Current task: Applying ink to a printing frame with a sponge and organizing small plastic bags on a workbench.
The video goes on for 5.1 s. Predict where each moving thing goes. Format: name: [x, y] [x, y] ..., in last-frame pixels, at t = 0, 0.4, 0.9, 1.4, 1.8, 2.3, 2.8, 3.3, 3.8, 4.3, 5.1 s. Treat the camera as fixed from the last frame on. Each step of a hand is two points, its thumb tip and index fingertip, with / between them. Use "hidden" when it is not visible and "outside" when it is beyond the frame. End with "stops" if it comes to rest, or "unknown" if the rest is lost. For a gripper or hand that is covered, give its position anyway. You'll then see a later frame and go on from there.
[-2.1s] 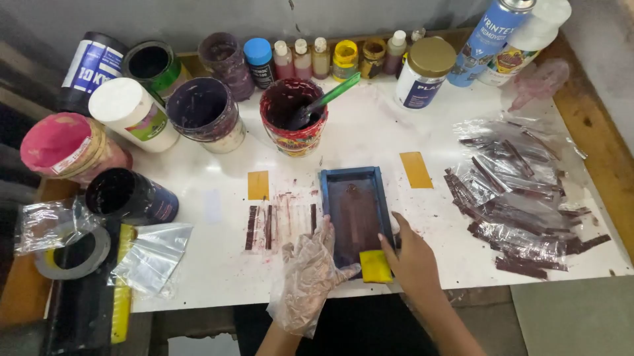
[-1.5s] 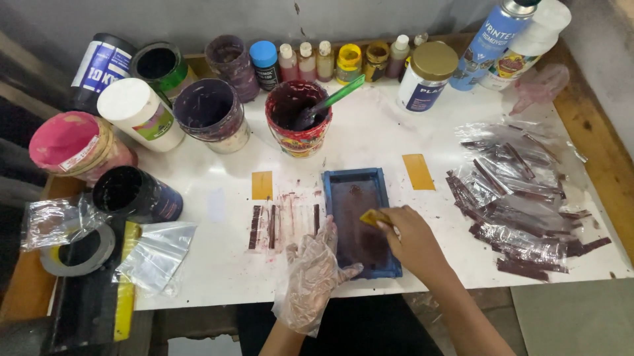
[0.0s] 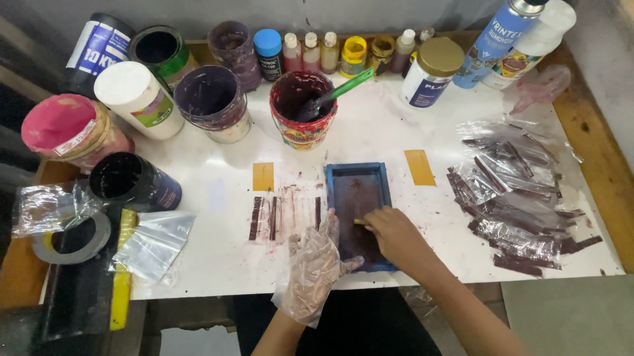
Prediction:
yellow sponge: [361, 222] [362, 207] [365, 237] [366, 185] [355, 182] [364, 204] [357, 208] [361, 211] [361, 240] [357, 204] [356, 198]
right hand: [372, 229]/[364, 228] [377, 211]/[368, 205] [378, 258]/[365, 242] [371, 190]/[371, 181] [365, 188]/[356, 178] [372, 208]/[364, 196] [375, 212]/[358, 206] [380, 217]/[364, 212] [385, 245]/[362, 240] [373, 207]/[360, 205] [376, 201]/[362, 197]

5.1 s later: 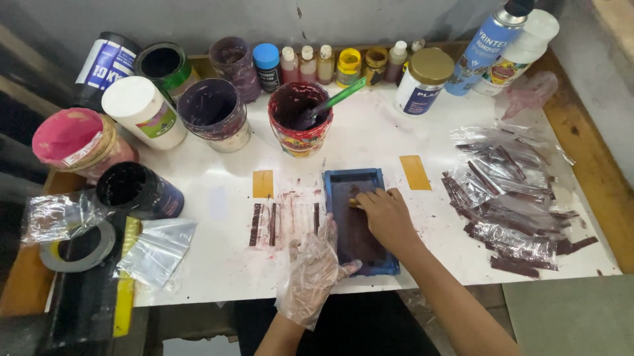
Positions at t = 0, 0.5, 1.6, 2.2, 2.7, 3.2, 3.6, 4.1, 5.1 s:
yellow sponge: [355, 203] [360, 245] [358, 225] [368, 251] [362, 224] [364, 254] [355, 221] [366, 252] [371, 264]
left hand: [359, 266]/[331, 221] [359, 267]/[332, 221] [359, 266]/[330, 221] [360, 266]/[331, 220] [359, 265]/[331, 222] [359, 265]/[331, 222] [360, 264]/[331, 222] [359, 267]/[331, 222] [326, 268]/[298, 233]
right hand: [374, 205]/[360, 202] [382, 248]/[364, 245] [374, 225]/[368, 226] [387, 262]/[370, 250] [372, 232]/[363, 223] [375, 257]/[370, 250] [369, 226]/[361, 220] [378, 260]/[376, 246] [380, 239]/[388, 219]

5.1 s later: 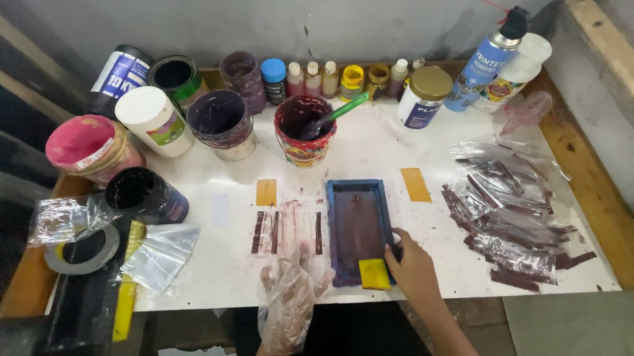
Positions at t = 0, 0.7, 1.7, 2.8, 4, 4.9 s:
yellow sponge: [374, 274] [432, 268] [386, 285] [373, 284] [362, 258] [364, 242]
blue screen printing frame: [360, 232] [421, 218] [372, 239] [362, 239] stops
left hand: [329, 277]/[302, 242] [328, 272]/[307, 245] [346, 313]/[355, 267] [356, 280]/[334, 250] stops
right hand: [384, 249]/[392, 229] [450, 245]/[458, 228] [399, 258]/[404, 238] [376, 311]/[372, 287] [385, 265]/[368, 251] [384, 253]/[367, 240]

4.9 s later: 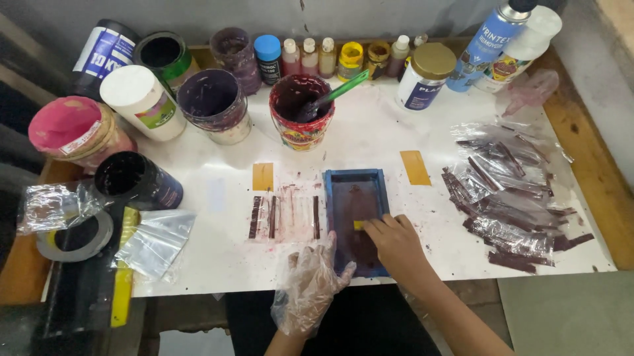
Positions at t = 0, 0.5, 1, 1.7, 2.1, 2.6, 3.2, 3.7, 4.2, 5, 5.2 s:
yellow sponge: [361, 225] [368, 211] [355, 216] [363, 233] [363, 238] [365, 250] [365, 250] [376, 263] [378, 266] [436, 280] [389, 290]
blue screen printing frame: [359, 222] [360, 224] [359, 223] [359, 222] [360, 222] [360, 223] [361, 223] [361, 224] [363, 224] [424, 231] [371, 240]
left hand: [351, 266]/[330, 231] [351, 267]/[331, 232] [352, 266]/[330, 231] [352, 267]/[331, 231] [351, 265]/[331, 230] [352, 267]/[331, 231] [352, 266]/[332, 232] [357, 269]/[333, 235] [320, 262]/[303, 232] [334, 273]/[311, 242] [339, 285]/[322, 254]
right hand: [380, 236]/[364, 224] [381, 220]/[378, 210] [378, 224]/[357, 214] [382, 244]/[367, 231] [387, 242]/[371, 233] [384, 258]/[370, 249] [376, 264]/[365, 254] [377, 285]/[380, 260] [383, 243]/[395, 222] [453, 256]/[461, 245] [402, 261]/[405, 243]

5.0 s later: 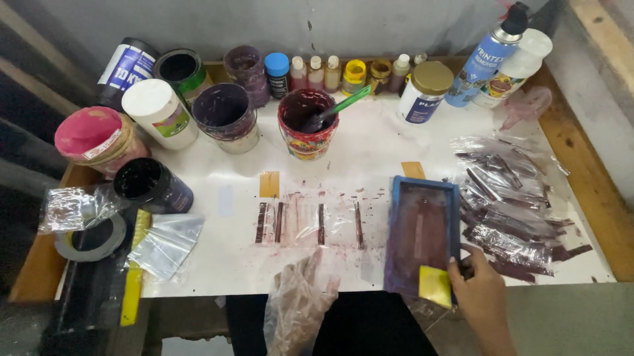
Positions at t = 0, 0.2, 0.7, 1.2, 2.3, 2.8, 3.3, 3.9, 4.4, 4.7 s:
yellow sponge: [435, 286] [389, 295] [295, 308] [259, 303] [261, 298] [266, 295] [274, 289] [275, 290] [280, 283] [289, 278]
blue screen printing frame: [423, 238] [372, 247] [270, 261] [230, 259] [231, 257] [238, 253] [249, 246] [252, 248] [258, 243] [270, 238]
clear plastic strip with dark printed stripes: [317, 223] [317, 223] [317, 223] [317, 223] [312, 226] [331, 221] [463, 210] [519, 189] [500, 191] [500, 191]
left hand: [336, 277]/[314, 247] [341, 288]/[324, 258] [252, 299]/[240, 287] [214, 300]/[207, 302] [218, 295]/[207, 295] [223, 291]/[211, 285] [234, 281]/[221, 279] [235, 282]/[220, 279] [242, 282]/[227, 271] [249, 272]/[240, 268]
right hand: [451, 262]/[458, 252] [401, 267]/[405, 250] [301, 276]/[305, 256] [375, 234]/[383, 216] [381, 226]/[380, 222] [404, 219]/[404, 209] [553, 201]/[548, 196] [594, 170]/[604, 177] [527, 239]/[538, 226] [408, 267]/[406, 256]

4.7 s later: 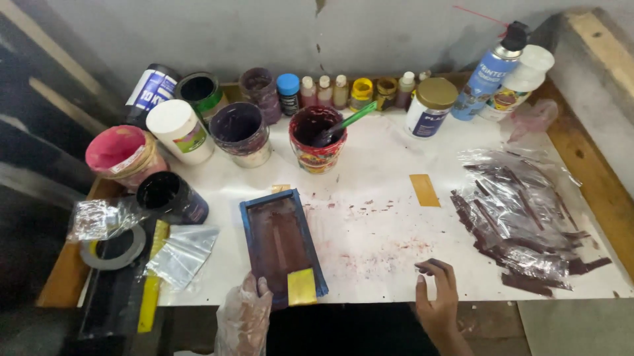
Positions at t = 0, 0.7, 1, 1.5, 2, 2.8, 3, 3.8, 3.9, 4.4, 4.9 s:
yellow sponge: [301, 287] [288, 281] stops
blue screen printing frame: [282, 247] [268, 249] stops
small clear plastic bag: [183, 255] [183, 255] [183, 255] [180, 257] [182, 258] [224, 283] [307, 295] [385, 302] [383, 300] [382, 305] [379, 325]
left hand: [262, 281]/[253, 277] [247, 334]/[254, 279] [161, 280]/[128, 271] [142, 279]/[140, 276] [149, 276]/[136, 264] [202, 295]/[193, 284] [304, 296]/[300, 282] [366, 286]/[371, 266] [360, 284]/[366, 265] [366, 284]/[373, 266] [367, 283]/[373, 265]
right hand: [420, 276]/[417, 265] [382, 272]/[376, 265] [387, 266]/[382, 259] [387, 269]/[382, 261] [385, 269]/[381, 260] [374, 272]/[369, 264] [371, 286]/[355, 265] [398, 301]/[390, 296] [403, 297]/[396, 295] [406, 295]/[394, 285] [395, 302]/[378, 300]

